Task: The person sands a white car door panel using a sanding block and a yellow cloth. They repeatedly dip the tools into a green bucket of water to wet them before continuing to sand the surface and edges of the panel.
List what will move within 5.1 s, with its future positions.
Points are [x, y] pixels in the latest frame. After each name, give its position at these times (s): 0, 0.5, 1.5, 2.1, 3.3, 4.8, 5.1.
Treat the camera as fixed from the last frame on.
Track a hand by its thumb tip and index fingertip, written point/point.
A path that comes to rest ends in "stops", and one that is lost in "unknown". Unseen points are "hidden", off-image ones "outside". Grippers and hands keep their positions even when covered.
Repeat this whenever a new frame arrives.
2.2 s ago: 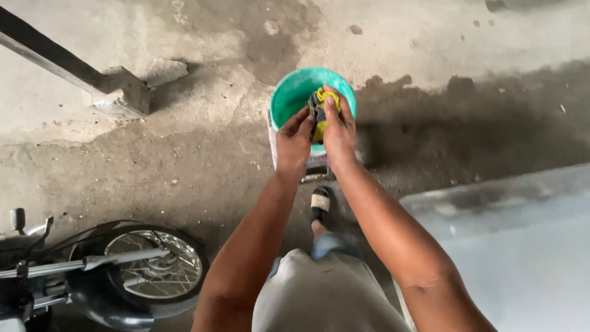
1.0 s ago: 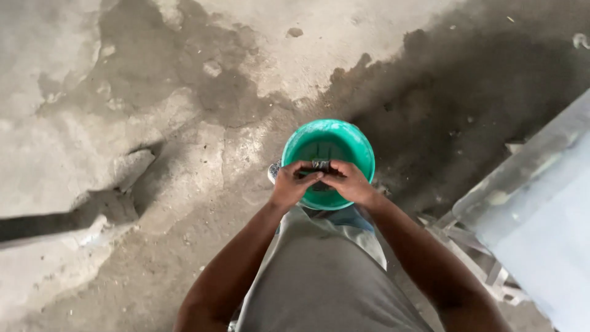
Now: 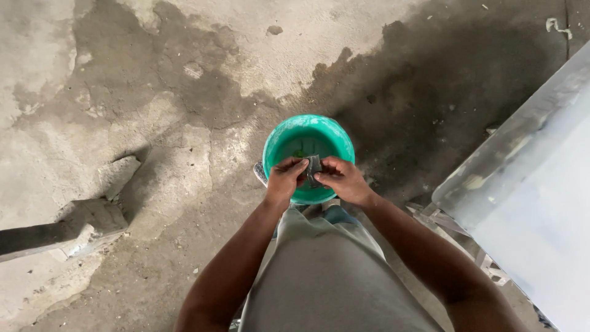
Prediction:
yellow and gray cloth: [302, 150] [302, 150] [310, 163] [310, 172] [308, 162] [374, 169] [503, 210]
small dark sanding block: [313, 168] [318, 171] [295, 169] [297, 163] [284, 164] [373, 181] [430, 181]
left hand: [305, 160]/[307, 165] [304, 169]/[304, 167] [297, 178]/[291, 170] [298, 171]/[292, 163] [293, 171]/[283, 167] [378, 170]/[376, 158] [432, 186]/[432, 173]
right hand: [317, 176]/[316, 171] [318, 176]/[320, 173] [305, 173]/[302, 168] [300, 181]/[300, 179] [310, 172]/[306, 165] [400, 167]/[394, 166] [524, 211]/[519, 207]

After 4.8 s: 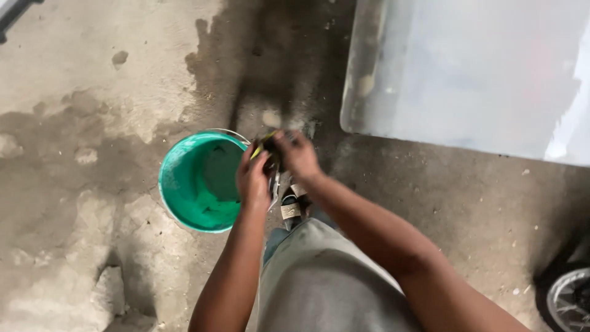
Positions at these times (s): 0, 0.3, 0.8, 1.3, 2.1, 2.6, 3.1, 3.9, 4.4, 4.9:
yellow and gray cloth: [268, 146] [397, 96] [396, 81] [526, 113] [495, 125] [577, 142] outside outside outside outside
small dark sanding block: [268, 164] [318, 125] [391, 97] [453, 91] [494, 107] outside outside outside outside outside
left hand: [262, 152]/[256, 140] [316, 130]/[311, 115] [382, 114]/[372, 97] [429, 113]/[428, 94] [459, 125]/[464, 111] [549, 144]/[556, 131] outside outside outside outside
right hand: [279, 133]/[278, 132] [410, 88]/[407, 83] [401, 94]/[407, 71] [506, 111]/[526, 95] [501, 131]/[510, 113] [588, 149]/outside outside outside outside outside

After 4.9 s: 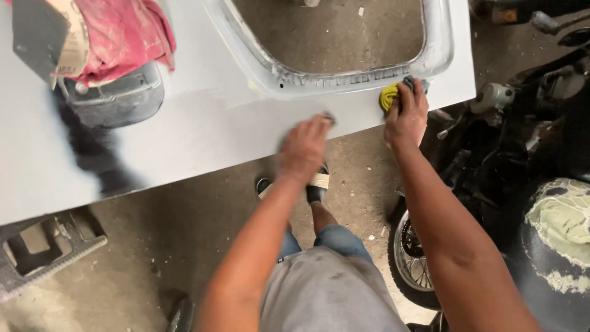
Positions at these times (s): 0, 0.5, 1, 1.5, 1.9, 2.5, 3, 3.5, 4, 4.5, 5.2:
yellow and gray cloth: [400, 93] [374, 101] [374, 101] [374, 102] [358, 105] [196, 144] [194, 139] [296, 102] [358, 91] [361, 91] [308, 101]
small dark sanding block: [326, 121] [347, 124] [331, 139] [317, 131] [225, 113] [263, 118] [275, 130] [350, 106] [415, 91] [447, 83] [431, 82]
left hand: [312, 134]/[320, 120] [333, 135]/[338, 121] [318, 149]/[320, 136] [300, 138]/[308, 127] [237, 121]/[234, 111] [201, 144]/[166, 125] [224, 141]/[189, 124] [325, 116]/[315, 90] [380, 109]/[375, 82] [386, 107]/[377, 82] [319, 121]/[314, 100]
right hand: [394, 102]/[397, 86] [364, 114]/[366, 96] [364, 115]/[364, 98] [366, 115]/[366, 98] [347, 115]/[347, 99] [223, 149]/[232, 120] [290, 152]/[277, 133] [350, 133]/[359, 106] [401, 123]/[416, 93] [428, 112]/[438, 86] [402, 111]/[423, 86]

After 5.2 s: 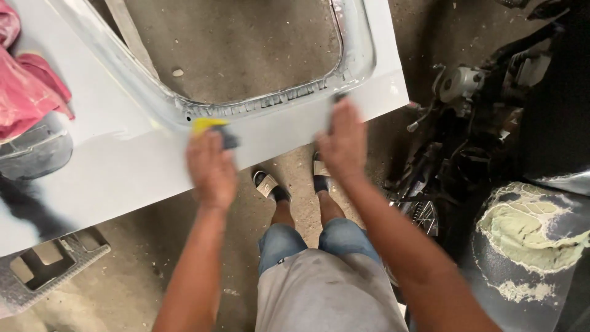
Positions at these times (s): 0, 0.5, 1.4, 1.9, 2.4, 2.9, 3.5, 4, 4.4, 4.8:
yellow and gray cloth: [213, 133] [166, 148] [168, 150] [164, 150] [165, 148] [253, 129] [20, 227] stops
small dark sanding block: [340, 100] [373, 95] [215, 155] [236, 154] [263, 142] [350, 100] [50, 224] [139, 193] [122, 200] [44, 225]
left hand: [228, 152]/[218, 132] [184, 160]/[166, 147] [186, 164]/[166, 149] [185, 163]/[164, 148] [186, 161]/[164, 147] [260, 150]/[253, 131] [39, 232]/[23, 226] [35, 232]/[17, 228] [38, 234]/[23, 228] [39, 234]/[23, 228]
right hand: [318, 131]/[338, 101] [333, 124]/[360, 96] [234, 187]/[234, 149] [243, 188]/[248, 153] [259, 179]/[270, 146] [325, 127]/[349, 99] [83, 251]/[70, 217] [153, 225]/[141, 194] [151, 228]/[127, 206] [87, 257]/[66, 222]

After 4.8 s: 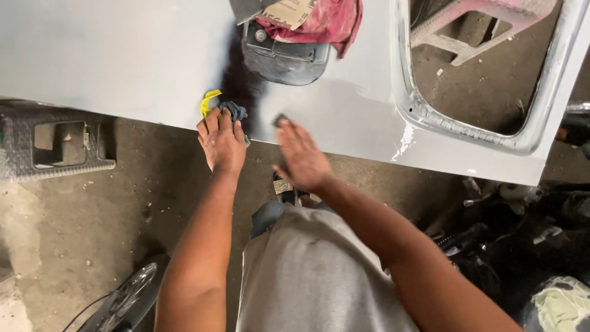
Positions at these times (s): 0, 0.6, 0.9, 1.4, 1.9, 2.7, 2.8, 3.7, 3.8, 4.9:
yellow and gray cloth: [223, 110] [197, 116] [165, 111] [84, 87] [47, 88] [107, 91] [115, 91] [136, 98] [135, 97] [181, 96]
small dark sanding block: [281, 123] [304, 138] [221, 125] [151, 114] [232, 130] [251, 130] [223, 120] [182, 75] [193, 80] [402, 128]
left hand: [236, 125]/[225, 112] [211, 130]/[200, 117] [179, 125]/[170, 111] [96, 103]/[86, 88] [64, 101]/[53, 87] [128, 106]/[117, 90] [136, 107]/[124, 91] [157, 112]/[146, 96] [159, 112]/[148, 97] [201, 116]/[193, 97]
right hand: [279, 168]/[284, 130] [308, 176]/[308, 144] [239, 161]/[229, 131] [157, 154]/[156, 123] [221, 166]/[226, 131] [243, 169]/[249, 132] [220, 159]/[224, 124] [177, 129]/[192, 84] [198, 130]/[204, 87] [358, 133]/[399, 125]

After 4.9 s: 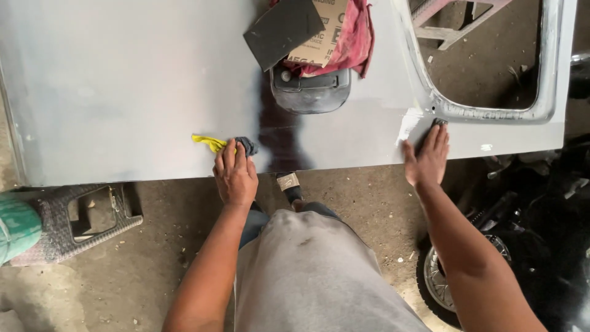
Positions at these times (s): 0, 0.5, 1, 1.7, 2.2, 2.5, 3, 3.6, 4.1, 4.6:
yellow and gray cloth: [230, 146] [230, 147] [238, 146] [311, 132] [307, 135] [298, 140] [296, 139] [298, 136] [298, 139] [335, 137]
small dark sanding block: [439, 125] [372, 135] [324, 131] [355, 126] [344, 115] [427, 129] [331, 147] [346, 149] [462, 144] [435, 140]
left hand: [250, 159]/[240, 144] [252, 161]/[240, 144] [260, 160]/[246, 144] [334, 149]/[326, 131] [325, 147]/[314, 132] [316, 152]/[304, 137] [313, 155]/[304, 137] [314, 155]/[307, 137] [315, 155]/[308, 137] [353, 151]/[346, 133]
right hand: [397, 140]/[433, 123] [354, 166]/[372, 136] [315, 168]/[334, 132] [369, 160]/[367, 124] [350, 158]/[349, 117] [421, 170]/[418, 139] [337, 192]/[340, 153] [339, 189]/[349, 155] [428, 166]/[457, 145] [422, 174]/[435, 145]

